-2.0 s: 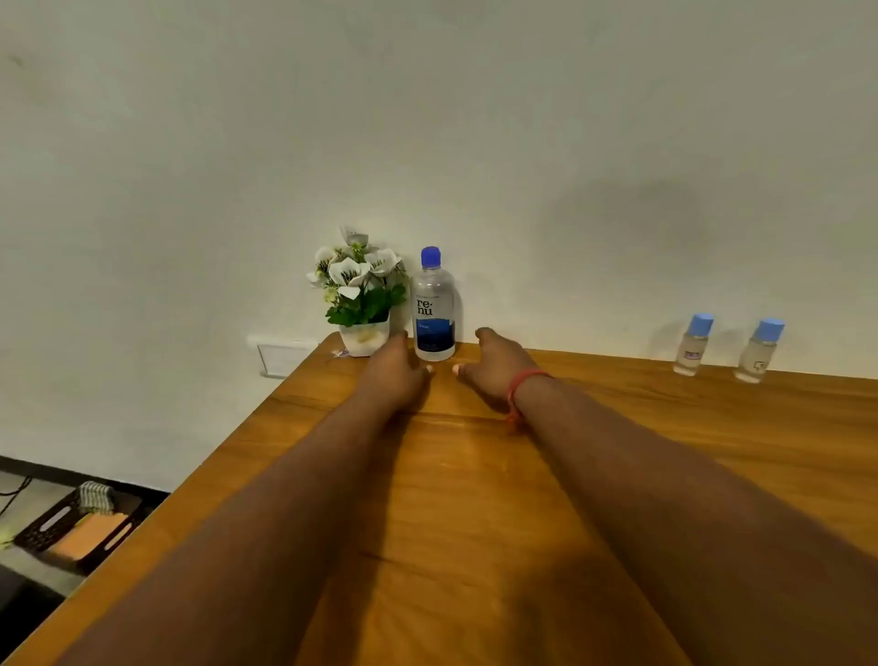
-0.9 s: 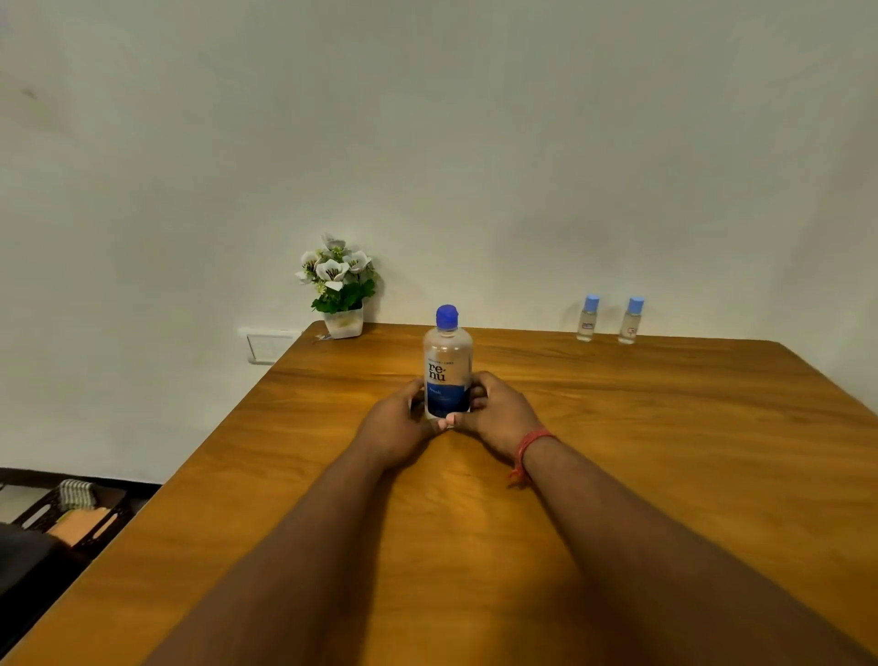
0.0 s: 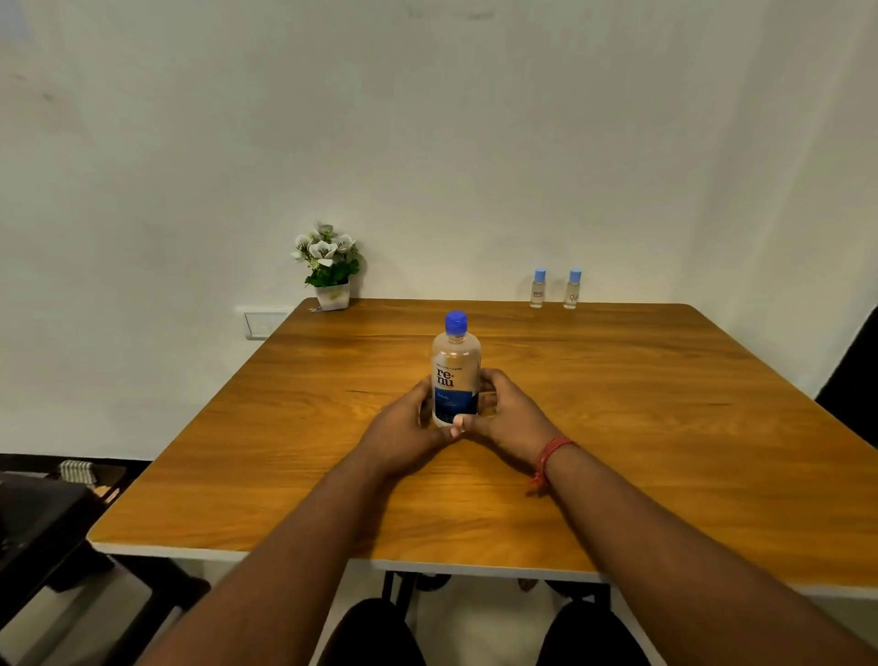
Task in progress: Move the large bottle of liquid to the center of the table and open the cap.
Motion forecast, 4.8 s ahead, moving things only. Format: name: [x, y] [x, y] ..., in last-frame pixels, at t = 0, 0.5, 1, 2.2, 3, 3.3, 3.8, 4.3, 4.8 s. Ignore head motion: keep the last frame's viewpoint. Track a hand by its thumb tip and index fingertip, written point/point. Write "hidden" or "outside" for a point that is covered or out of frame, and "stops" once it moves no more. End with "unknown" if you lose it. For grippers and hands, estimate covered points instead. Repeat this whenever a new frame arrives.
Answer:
dark blue bottle cap: [456, 323] [460, 326] [459, 326] [458, 322] [458, 322] [456, 316] [465, 293] [635, 387] [699, 421]
right hand: [453, 420]/[471, 373] [446, 313]/[460, 311] [452, 319]/[448, 311] [459, 327]/[443, 320] [466, 324]/[443, 322] [443, 324]/[446, 304] [466, 297]/[455, 283] [632, 396]/[629, 376] [691, 427]/[705, 420]

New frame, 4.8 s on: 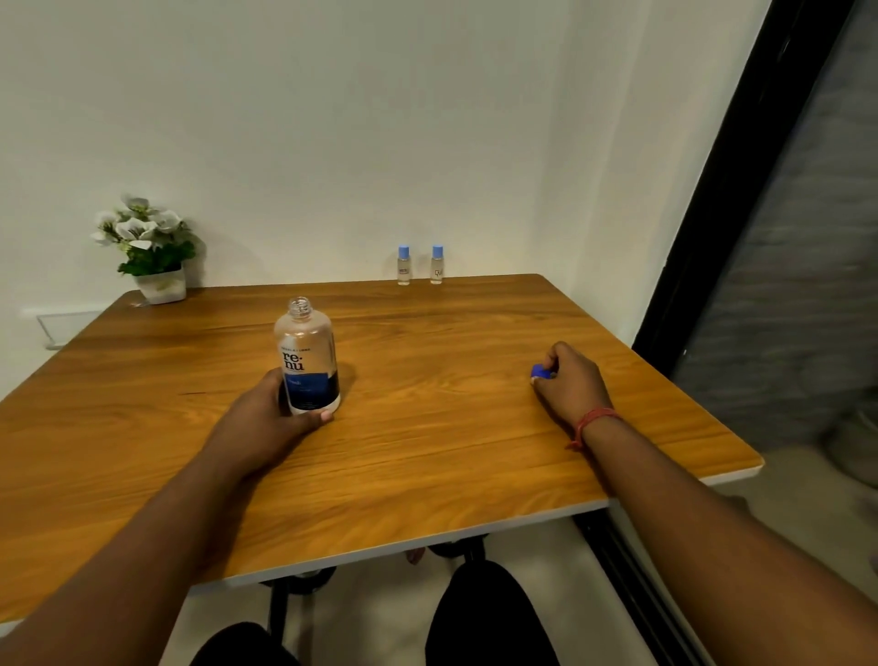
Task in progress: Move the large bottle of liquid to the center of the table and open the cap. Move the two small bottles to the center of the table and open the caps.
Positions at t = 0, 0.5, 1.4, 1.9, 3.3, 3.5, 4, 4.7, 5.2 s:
small clear bottle: [403, 272] [403, 272] [403, 272] [403, 272] [421, 324] [421, 344] [414, 377] stops
small clear bottle: [438, 271] [438, 271] [438, 271] [438, 271] [443, 322] [452, 343] [458, 373] stops
small light blue cap: [403, 253] [403, 253] [403, 253] [403, 253] [423, 298] [423, 317] [416, 349] [415, 351] [416, 357]
small light blue cap: [438, 251] [438, 251] [438, 251] [438, 251] [443, 300] [453, 317] [460, 345] [459, 347] hidden
left hand: [328, 415]/[303, 372] [332, 413]/[302, 370] [440, 374]/[415, 343] [418, 302]/[394, 288] [427, 330]/[412, 328] [428, 353]/[409, 347] [425, 388]/[404, 380] stops
right hand: [535, 380]/[545, 372] [526, 380]/[553, 348] [443, 357]/[454, 327] [443, 299]/[452, 289] [435, 334]/[441, 329] [445, 356]/[451, 346] [451, 387]/[455, 380] [456, 386]/[468, 360] [406, 342]/[422, 339]

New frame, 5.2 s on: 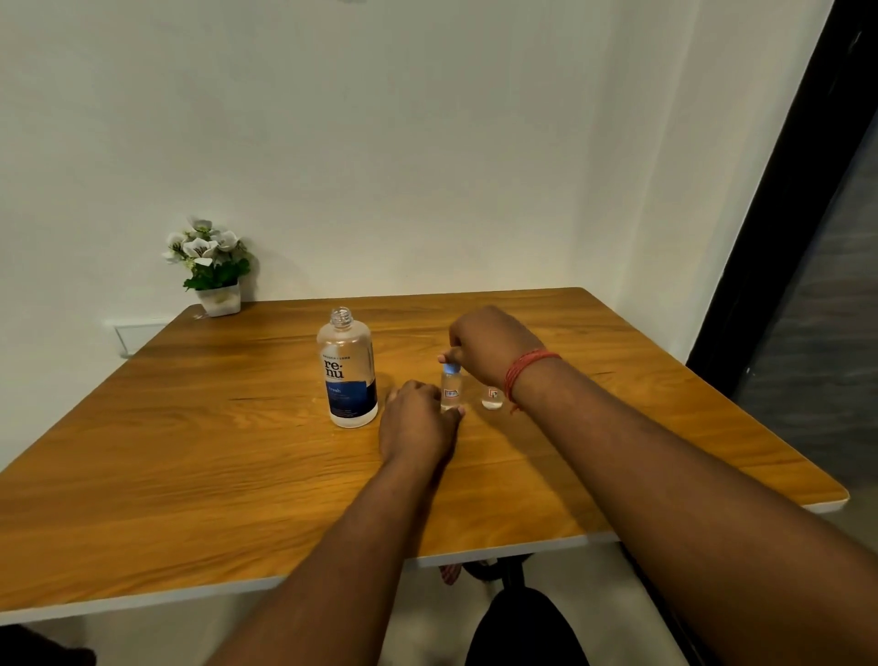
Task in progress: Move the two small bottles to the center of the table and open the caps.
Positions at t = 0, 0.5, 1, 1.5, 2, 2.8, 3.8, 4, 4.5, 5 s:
small light blue cap: [451, 367] [450, 369] [450, 369] [452, 362] [451, 364] [450, 365] [451, 365] [450, 361] [508, 279] [643, 381]
right hand: [442, 352]/[458, 350] [439, 356]/[454, 352] [442, 357]/[448, 353] [429, 341]/[444, 330] [438, 357]/[433, 338] [439, 359]/[443, 351] [436, 358]/[442, 348] [445, 360]/[438, 353] [506, 281]/[498, 270] [632, 386]/[627, 373]

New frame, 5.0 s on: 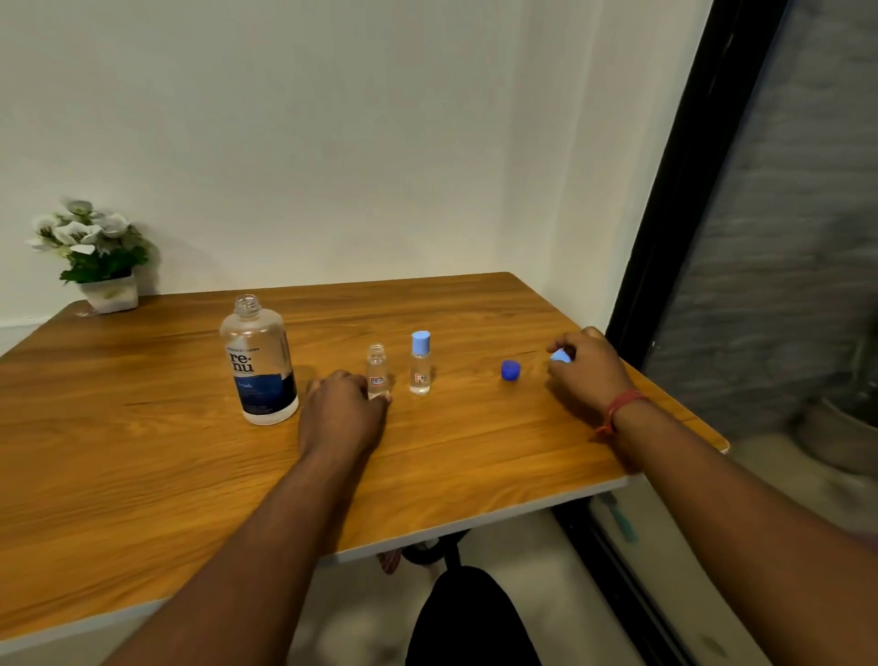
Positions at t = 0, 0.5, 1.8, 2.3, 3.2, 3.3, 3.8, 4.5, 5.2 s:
small clear bottle: [421, 375] [421, 375] [421, 375] [444, 375] stops
small light blue cap: [561, 357] [538, 361] hidden hidden hidden hidden hidden [537, 367] [537, 367]
left hand: [384, 389]/[370, 384] [384, 388]/[369, 381] [451, 410]/[427, 384] [447, 386]/[428, 381] [448, 383]/[429, 382] [447, 383]/[428, 383] [459, 384]/[430, 384] stops
right hand: [552, 363]/[549, 350] [527, 368]/[533, 350] [438, 343]/[435, 335] [437, 343]/[434, 333] [441, 342]/[431, 335] [442, 344]/[432, 336] [439, 344]/[432, 338] [454, 348]/[427, 348] [434, 340]/[437, 320]

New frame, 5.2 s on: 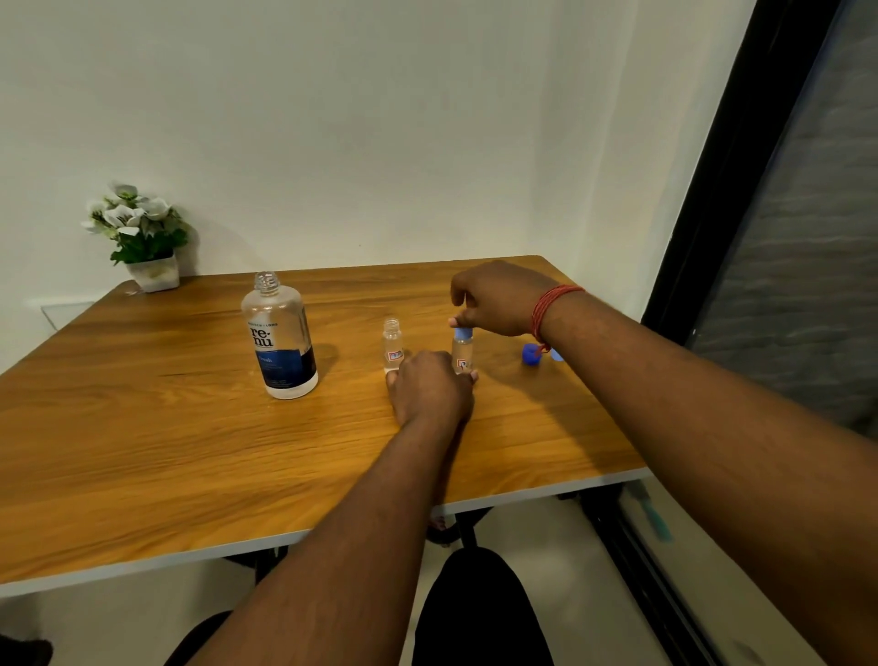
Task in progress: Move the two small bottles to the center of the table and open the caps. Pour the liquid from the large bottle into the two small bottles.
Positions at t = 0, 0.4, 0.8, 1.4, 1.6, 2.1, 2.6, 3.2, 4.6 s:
small light blue cap: [462, 330] [461, 326] [460, 326] [460, 325] [460, 321] [562, 297] [582, 359] [576, 360] [573, 363]
left hand: [471, 367]/[452, 368] [471, 366]/[453, 369] [471, 366]/[452, 369] [469, 365]/[450, 368] [468, 364]/[449, 365] [471, 362]/[450, 369] [475, 364]/[451, 371] [478, 381]/[446, 386] [298, 366]/[253, 324]
right hand: [450, 321]/[454, 301] [458, 326]/[445, 307] [455, 320]/[453, 315] [460, 323]/[445, 322] [462, 321]/[444, 324] [566, 296]/[559, 293] [577, 365]/[580, 356] [569, 366]/[577, 343] [383, 364]/[413, 336]

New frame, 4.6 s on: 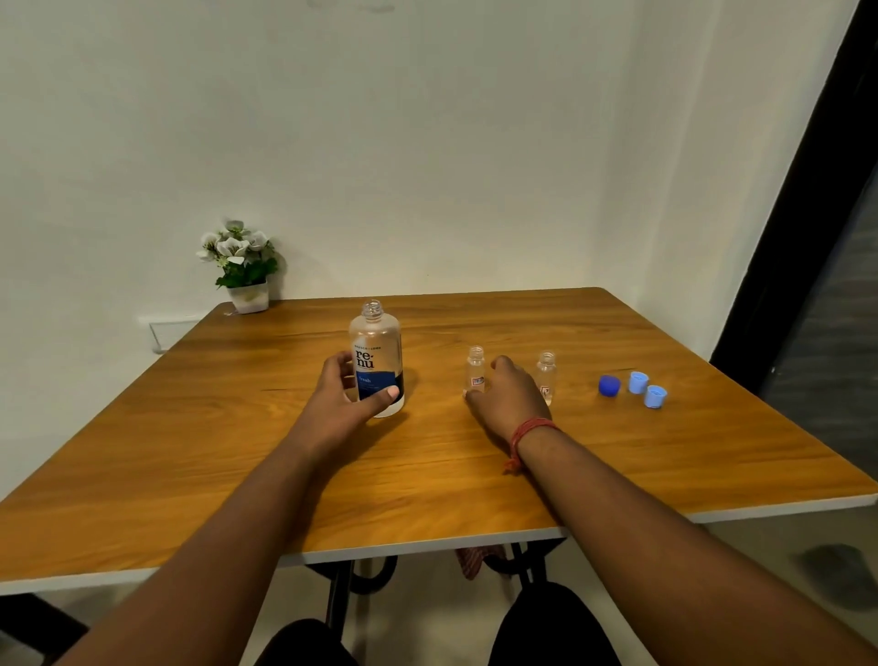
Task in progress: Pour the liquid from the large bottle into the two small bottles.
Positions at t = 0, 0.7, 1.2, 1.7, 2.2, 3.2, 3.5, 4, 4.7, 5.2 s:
large clear Renu bottle with blue label: [377, 363] [380, 362] [378, 363] [377, 357] [389, 352] [399, 346] [399, 345] [400, 340] stops
small clear bottle: [476, 373] [476, 373] [473, 375] [464, 377] stops
left hand: [397, 387]/[353, 346] [398, 389]/[371, 350] [394, 391]/[368, 351] [372, 392]/[345, 339] [369, 387]/[360, 330] [371, 376]/[377, 319] [366, 373]/[377, 314] [363, 368]/[379, 306] stops
right hand: [466, 388]/[492, 363] [463, 380]/[474, 379] [459, 384]/[472, 383] [455, 386]/[465, 380] stops

